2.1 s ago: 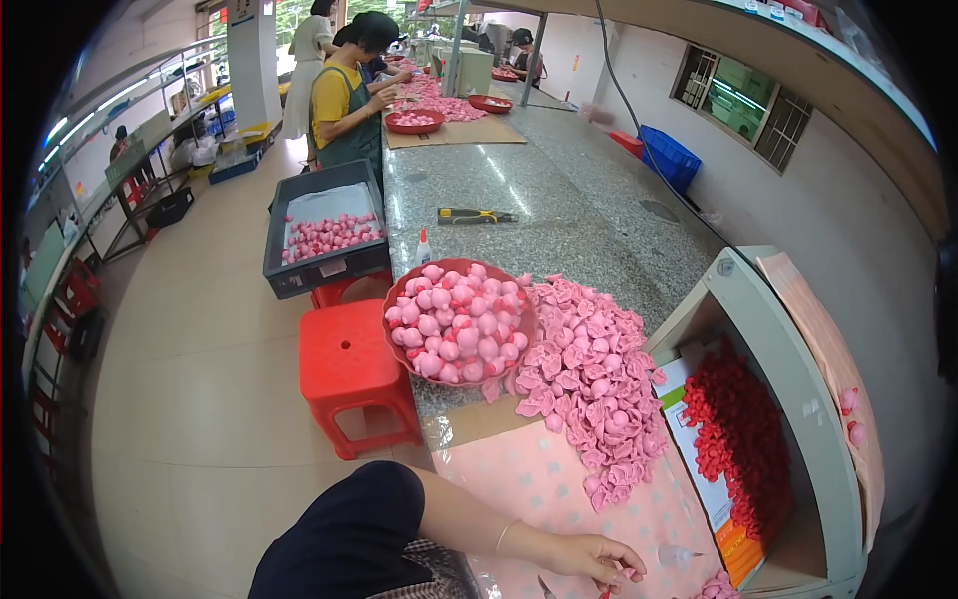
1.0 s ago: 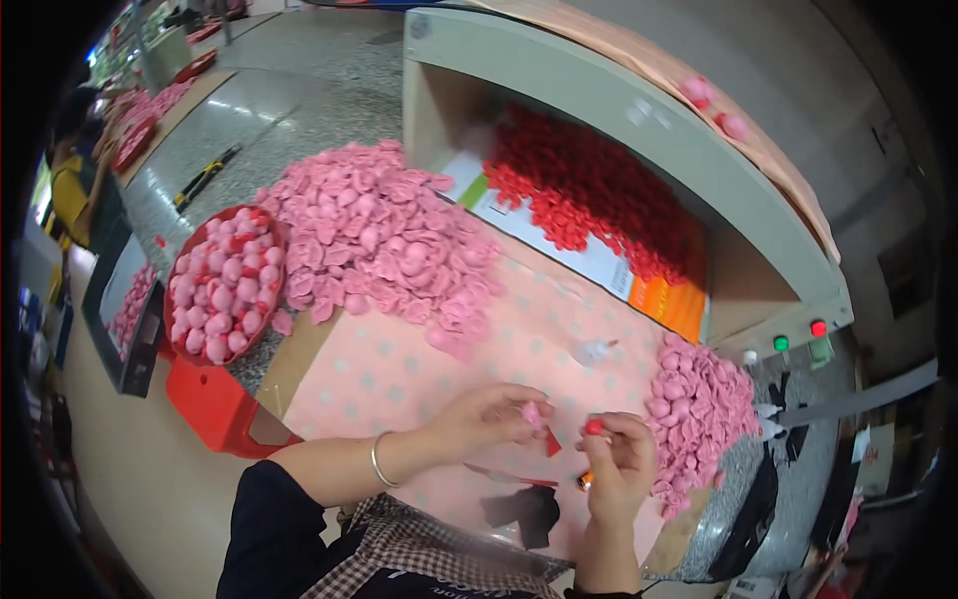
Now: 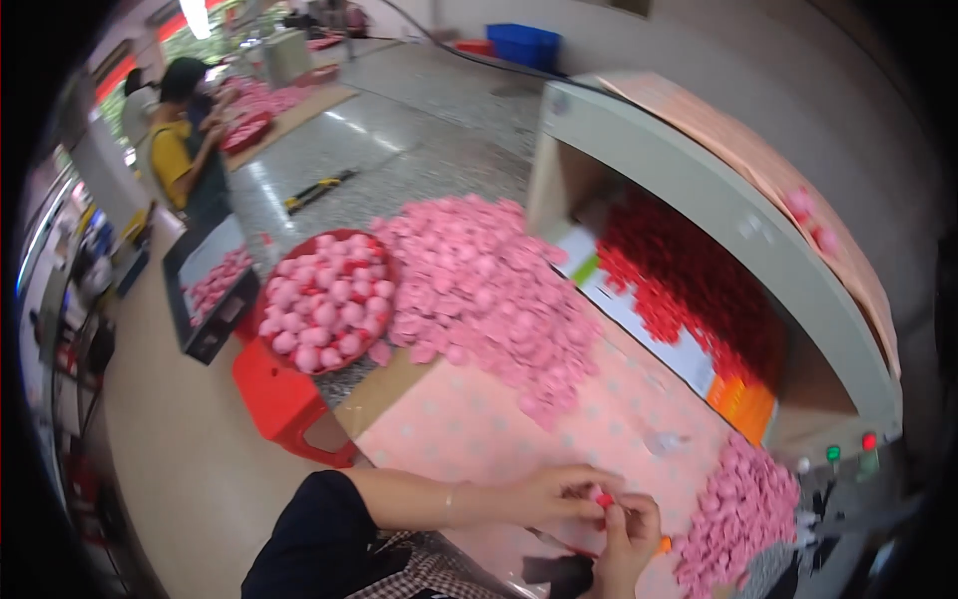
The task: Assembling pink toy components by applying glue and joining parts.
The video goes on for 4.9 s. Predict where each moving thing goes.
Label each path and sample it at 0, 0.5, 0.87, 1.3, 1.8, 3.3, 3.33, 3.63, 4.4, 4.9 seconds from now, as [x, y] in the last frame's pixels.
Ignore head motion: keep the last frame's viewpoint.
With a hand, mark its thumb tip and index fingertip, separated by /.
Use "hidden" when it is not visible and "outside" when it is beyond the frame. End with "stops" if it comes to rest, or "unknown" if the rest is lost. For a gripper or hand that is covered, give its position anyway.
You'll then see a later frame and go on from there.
clear plastic glue bottle: [663, 443] [663, 443] [663, 443] [663, 443] [658, 430] [640, 535] [639, 534] [636, 535] [627, 535] [627, 535]
pink toy half shell: [596, 493] [498, 569] [470, 587] hidden hidden [657, 460] [657, 459] [657, 454] [657, 460] [656, 463]
small red toy part: [605, 500] [509, 577] [489, 587] [414, 597] [617, 463] [647, 466] [647, 465] [648, 459] [647, 465] [645, 468]
left hand: [598, 509]/[616, 485] [501, 588]/[514, 571] outside/[479, 588] outside [610, 458]/[628, 451] [646, 447]/[664, 447] [646, 446]/[664, 447] [648, 440]/[664, 443] [647, 449]/[664, 449] [645, 450]/[662, 452]
right hand: [608, 514]/[618, 497] [481, 590]/[511, 556] [466, 596]/[500, 568] outside [662, 437]/[688, 407] [691, 499]/[705, 488] [690, 497]/[704, 487] [684, 490]/[700, 479] stops

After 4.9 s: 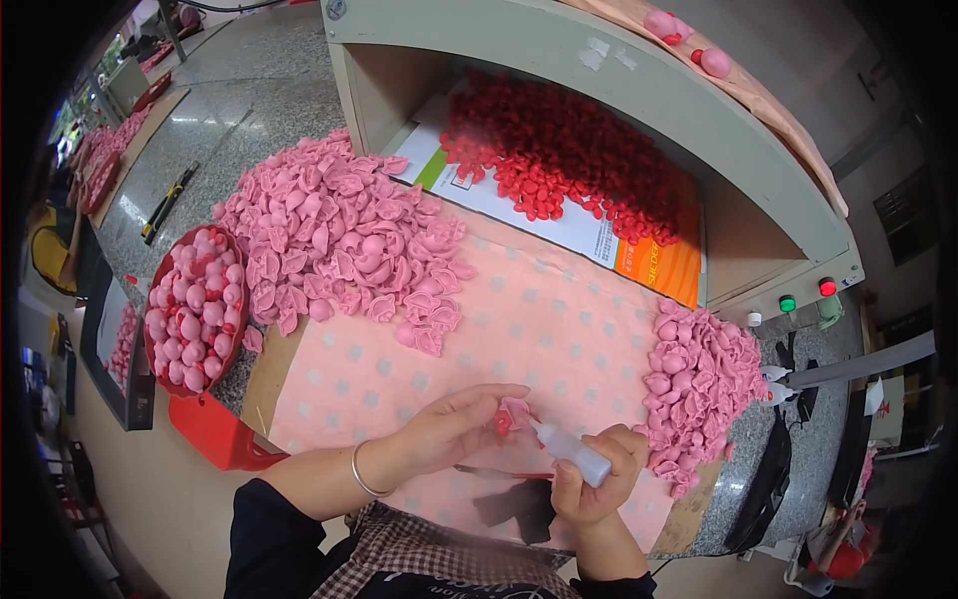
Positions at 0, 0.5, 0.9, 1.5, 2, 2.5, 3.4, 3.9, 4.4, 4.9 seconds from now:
clear plastic glue bottle: [573, 454] [569, 462] [577, 460] [598, 458] [605, 457] [605, 460] [569, 468] [577, 461] [601, 460] [578, 443]
pink toy half shell: [516, 410] [515, 412] [513, 413] [522, 406] [522, 399] [517, 398] [499, 407] [501, 404] [486, 406] hidden
small red toy part: [501, 422] [500, 423] [499, 423] [509, 418] [511, 411] [504, 410] [485, 418] [487, 415] [473, 419] hidden
right hand: [556, 459]/[585, 438] [554, 464]/[582, 442] [561, 463]/[591, 441] [575, 462]/[605, 441] [581, 462]/[609, 442] [581, 463]/[611, 443] [566, 467]/[587, 447] [569, 461]/[593, 441] [620, 446]/[620, 431] [607, 425]/[598, 421]

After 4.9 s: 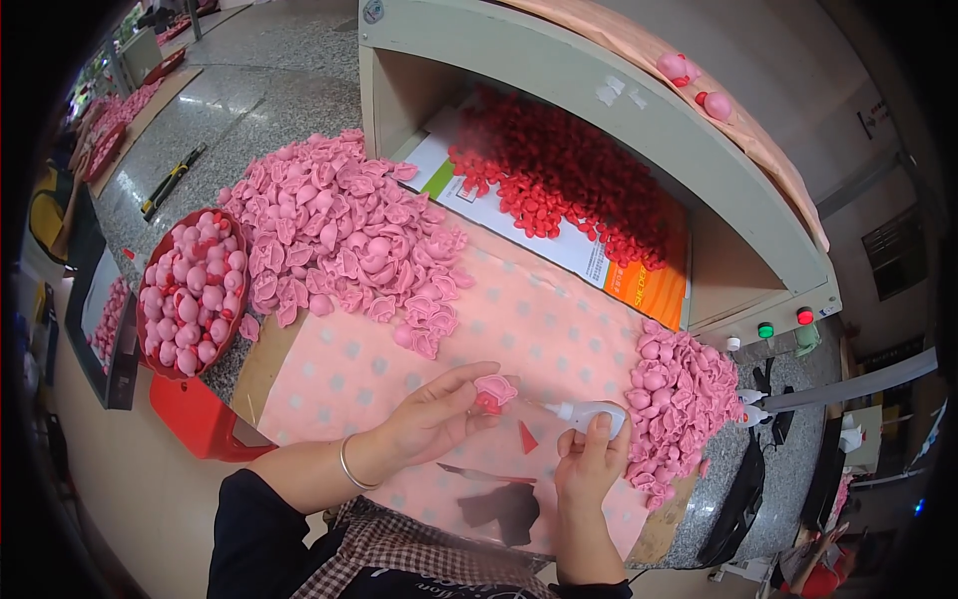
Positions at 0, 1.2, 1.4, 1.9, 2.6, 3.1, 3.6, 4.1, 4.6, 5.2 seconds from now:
clear plastic glue bottle: [593, 418] [585, 432] [576, 437] [591, 427] [578, 427] [588, 424] [587, 423] [603, 412] [574, 350] [563, 344]
pink toy half shell: hidden [495, 395] [497, 395] [496, 408] [492, 421] [491, 426] [493, 428] [497, 421] [504, 409] [559, 393]
small red toy part: hidden [482, 406] [484, 407] [483, 415] [477, 424] [476, 426] [478, 425] [482, 421] [492, 417] [556, 407]
right hand: [609, 413]/[600, 411] [590, 431]/[591, 422] [569, 437]/[578, 424] [592, 430]/[591, 418] [575, 429]/[582, 415] [589, 427]/[591, 414] [595, 421]/[594, 412] [616, 409]/[612, 397] [564, 357]/[578, 338] [686, 369]/[693, 358]

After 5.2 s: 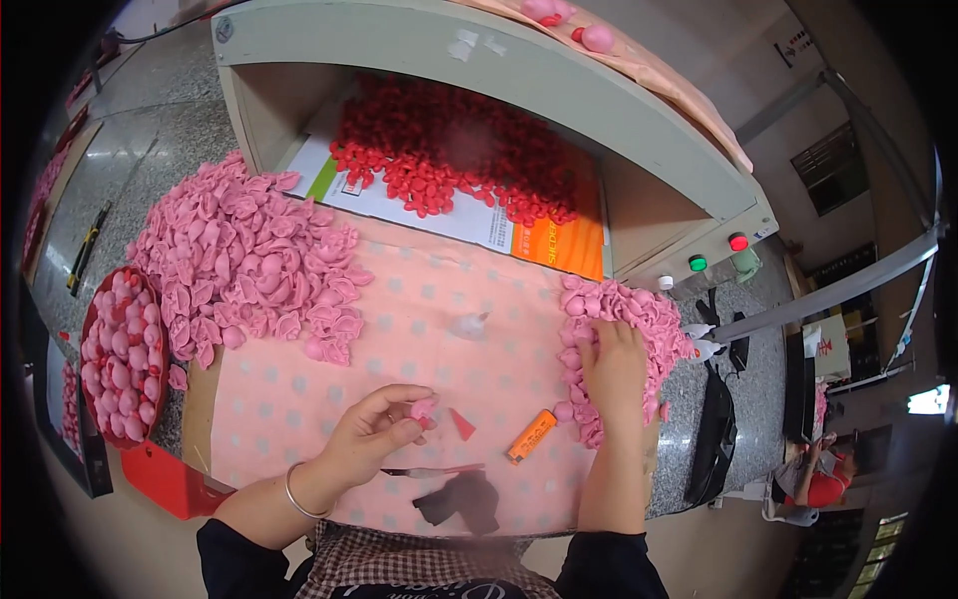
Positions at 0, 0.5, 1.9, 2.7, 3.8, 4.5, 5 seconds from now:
pink toy half shell: [424, 406] [427, 404] [394, 426] [384, 440] [391, 448] [383, 459] [398, 471]
small red toy part: [424, 422] [427, 421] [386, 437] [379, 452] [377, 445] [364, 454] [378, 466]
pink toy half shell: hidden [508, 390] hidden [390, 450] [397, 452] [386, 460] [401, 473]
left hand: [415, 432]/[425, 396] [416, 424]/[428, 390] [360, 424]/[392, 402] [365, 451]/[386, 421] [371, 456]/[390, 430] [381, 468]/[384, 456] [397, 479]/[401, 469]
right hand: [590, 340]/[597, 325] [518, 393]/[519, 372] [481, 444]/[470, 425] [395, 462]/[394, 438] [396, 466]/[402, 433] [394, 467]/[388, 441] [407, 477]/[405, 451]

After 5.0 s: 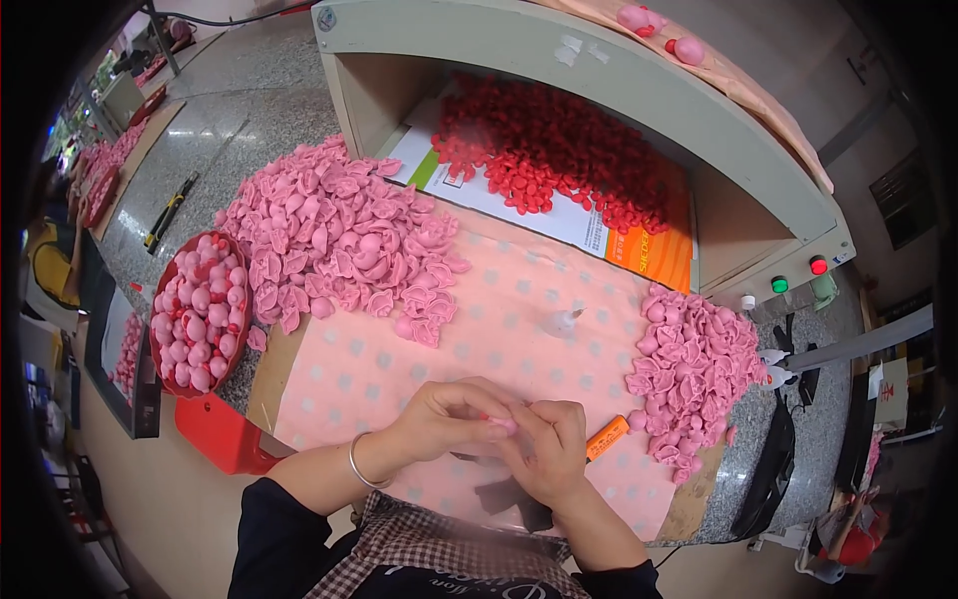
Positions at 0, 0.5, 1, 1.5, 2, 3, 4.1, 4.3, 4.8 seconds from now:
pink toy half shell: [501, 425] [529, 415] [521, 420] [497, 421] [486, 425] [493, 426] [476, 413] [476, 414] [484, 415]
pink toy half shell: [504, 427] [532, 415] [524, 420] [498, 421] [488, 425] [495, 426] [477, 413] [478, 413] [486, 415]
red triangular scrap: hidden hidden hidden hidden hidden [536, 428] [501, 412] [494, 409] [520, 422]
left hand: [499, 433]/[506, 422] [514, 425]/[521, 410] [505, 431]/[512, 412] [499, 445]/[516, 406] [489, 448]/[503, 414] [495, 440]/[506, 419] [482, 429]/[492, 404] [479, 431]/[489, 406] [488, 434]/[497, 410]
right hand: [505, 435]/[514, 404] [542, 431]/[552, 417] [536, 432]/[546, 423] [515, 433]/[523, 426] [507, 435]/[514, 428] [537, 435]/[539, 426] [492, 411]/[479, 404] [508, 414]/[496, 406] [535, 424]/[529, 419]

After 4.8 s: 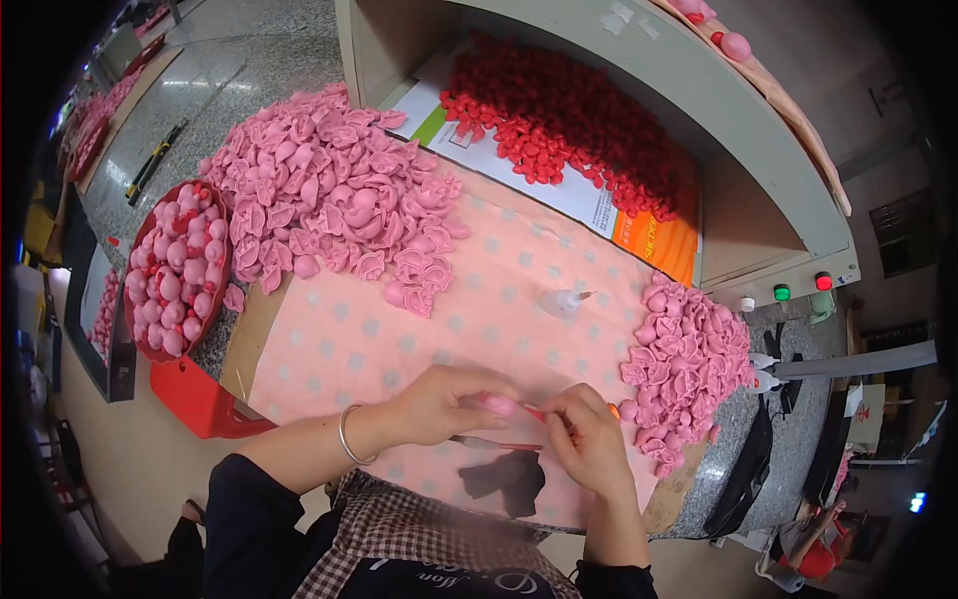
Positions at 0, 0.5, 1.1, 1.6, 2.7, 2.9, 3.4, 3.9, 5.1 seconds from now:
pink toy half shell: [498, 404] [526, 405] [549, 390] [541, 385] [555, 381] [557, 379] [710, 415] hidden hidden
small red toy part: hidden hidden [561, 406] [551, 402] [556, 390] [559, 377] [709, 409] [740, 461] [727, 477]
pink toy half shell: [500, 404] [528, 405] [549, 388] [539, 383] [554, 376] [557, 385] [711, 417] hidden hidden
red triangular scrap: [534, 412] [578, 435] hidden hidden hidden hidden hidden hidden hidden
left hand: [502, 427]/[513, 399] [527, 432]/[544, 400] [530, 390]/[549, 370] [534, 403]/[547, 374] [536, 376]/[558, 354] [538, 372]/[561, 355] [702, 422]/[696, 393] [724, 460]/[717, 447] [701, 467]/[701, 459]
right hand: [555, 417]/[550, 411] [548, 435]/[566, 408] [540, 409]/[572, 367] [540, 407]/[561, 371] [545, 400]/[567, 363] [553, 399]/[579, 363] [715, 433]/[727, 410] [752, 479]/[754, 476] [747, 497]/[750, 496]

